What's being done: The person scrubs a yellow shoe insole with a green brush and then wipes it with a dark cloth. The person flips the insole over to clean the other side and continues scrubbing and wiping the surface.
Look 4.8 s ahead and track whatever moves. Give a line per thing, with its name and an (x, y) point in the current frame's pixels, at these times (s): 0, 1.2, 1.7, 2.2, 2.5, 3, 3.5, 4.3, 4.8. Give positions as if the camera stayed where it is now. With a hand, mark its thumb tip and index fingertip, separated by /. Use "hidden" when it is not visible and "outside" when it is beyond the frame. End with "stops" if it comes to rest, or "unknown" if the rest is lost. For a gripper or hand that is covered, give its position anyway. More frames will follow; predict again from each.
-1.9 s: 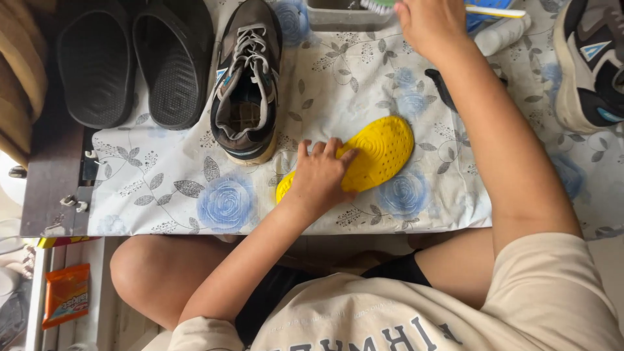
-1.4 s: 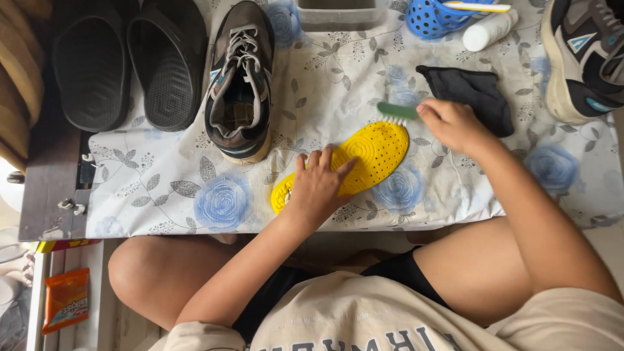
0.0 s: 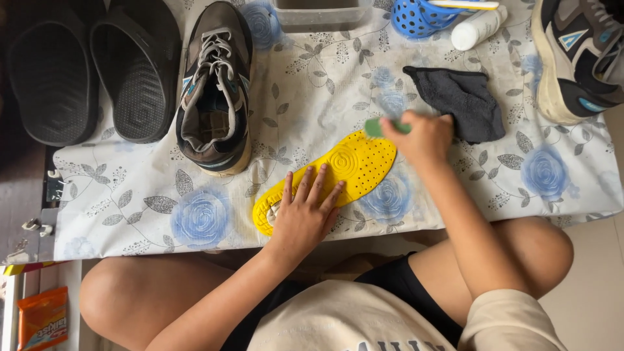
green scrub brush: (398, 127) (363, 149) (379, 134) (388, 129) (389, 133) (383, 148) (395, 138) (404, 141) (404, 162)
left hand: (335, 211)/(343, 185) (336, 209)/(344, 184) (335, 209)/(343, 184) (330, 205)/(332, 177) stops
right hand: (379, 123)/(401, 130) (348, 145)/(369, 152) (365, 130)/(385, 140) (371, 125)/(392, 133) (373, 129)/(395, 139) (366, 145)/(388, 150) (377, 135)/(399, 143) (391, 139)/(416, 142) (389, 160)/(407, 165)

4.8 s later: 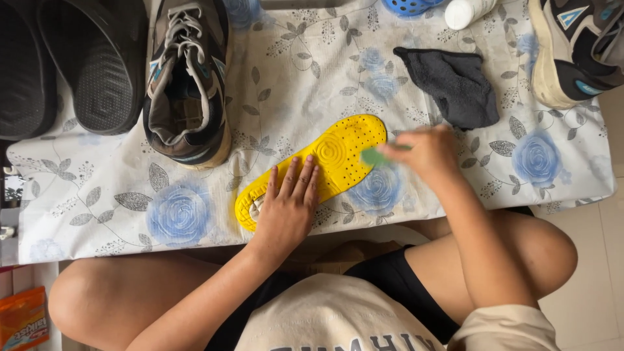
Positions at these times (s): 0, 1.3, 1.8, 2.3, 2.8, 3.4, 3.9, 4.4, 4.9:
green scrub brush: (392, 151) (380, 146) (383, 157) (366, 154) (392, 128) (381, 145) (385, 140) (382, 126) (379, 157)
left hand: (316, 198)/(319, 168) (317, 199)/(319, 167) (317, 197)/(312, 165) (316, 198)/(312, 164) (316, 197)/(312, 164) (307, 208)/(342, 182) (309, 206)/(330, 172) (319, 198)/(297, 164) (319, 197)/(299, 163)
right hand: (377, 149)/(395, 154) (366, 143)/(387, 145) (367, 159)/(387, 155) (350, 153)/(371, 149) (379, 124)/(402, 129) (370, 140)/(390, 147) (370, 134)/(393, 143) (367, 124)/(387, 128) (363, 162)/(381, 162)

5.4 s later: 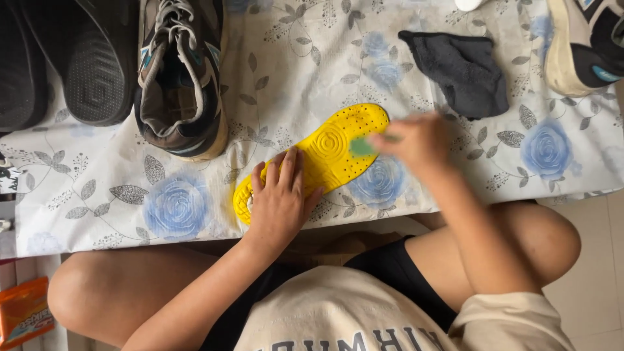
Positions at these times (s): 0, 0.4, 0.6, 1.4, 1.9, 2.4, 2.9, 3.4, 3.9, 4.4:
green scrub brush: (382, 142) (360, 164) (393, 116) (365, 162) (386, 126) (376, 143) (373, 115) (372, 111) (335, 136) (337, 130)
right hand: (364, 142)/(386, 139) (345, 162)/(368, 162) (377, 114)/(400, 116) (351, 159)/(371, 162) (373, 121)/(395, 125) (362, 137)/(379, 141) (361, 108)/(380, 119) (361, 102)/(382, 114) (324, 132)/(346, 138) (326, 126)/(348, 133)

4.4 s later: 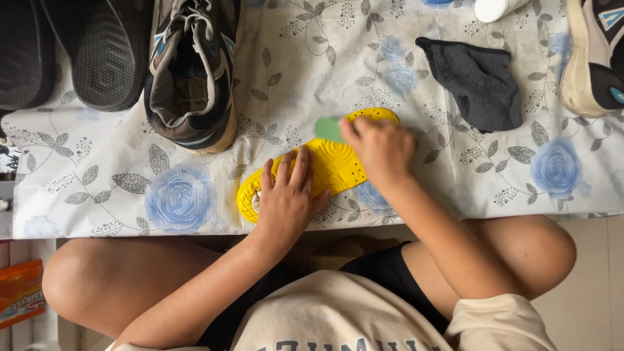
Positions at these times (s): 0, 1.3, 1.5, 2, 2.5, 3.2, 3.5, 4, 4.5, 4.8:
green scrub brush: (348, 132) (370, 162) (399, 115) (361, 153) (402, 122) (404, 111) (395, 119) (398, 124) (379, 161) (376, 135)
right hand: (337, 127)/(359, 136) (363, 154)/(378, 162) (391, 108)/(407, 119) (356, 145)/(373, 154) (397, 114)/(417, 123) (406, 101)/(420, 118) (389, 111)/(406, 128) (395, 114)/(411, 129) (376, 151)/(392, 169) (374, 125)/(383, 134)

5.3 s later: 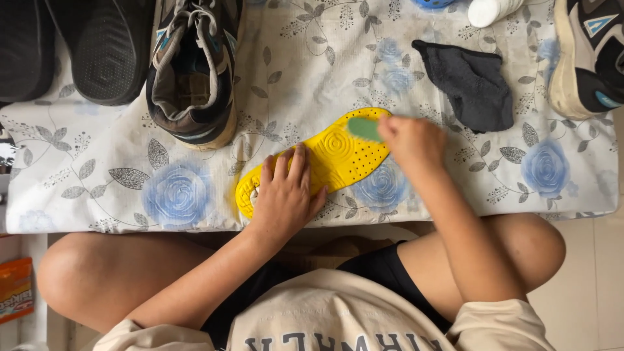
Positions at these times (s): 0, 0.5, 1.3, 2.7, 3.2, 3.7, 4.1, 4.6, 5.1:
green scrub brush: (378, 132) (406, 99) (382, 150) (355, 148) (370, 118) (355, 130) (384, 130) (389, 127) (446, 100)
right hand: (376, 123)/(388, 139) (415, 87)/(420, 109) (378, 144)/(391, 144) (354, 136)/(367, 154) (373, 107)/(382, 126) (357, 119)/(368, 134) (386, 121)/(395, 135) (390, 122)/(400, 135) (463, 84)/(466, 123)

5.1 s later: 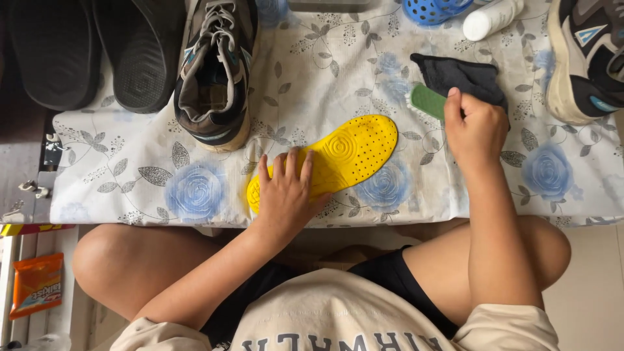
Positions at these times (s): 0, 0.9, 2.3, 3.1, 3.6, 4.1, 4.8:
yellow shoe insole: (326, 165) (305, 137) (316, 155) stops
green scrub brush: (440, 106) (443, 107) (352, 147) (378, 118) (339, 135) (381, 115) (394, 116)
left hand: (328, 197)/(308, 153) (291, 149)/(292, 126) (320, 188)/(302, 144) stops
right hand: (455, 92)/(460, 127) (458, 95)/(461, 119) (358, 162)/(349, 151) (372, 134)/(368, 113) (338, 152)/(326, 131) (373, 128)/(369, 109) (387, 135)/(382, 129)

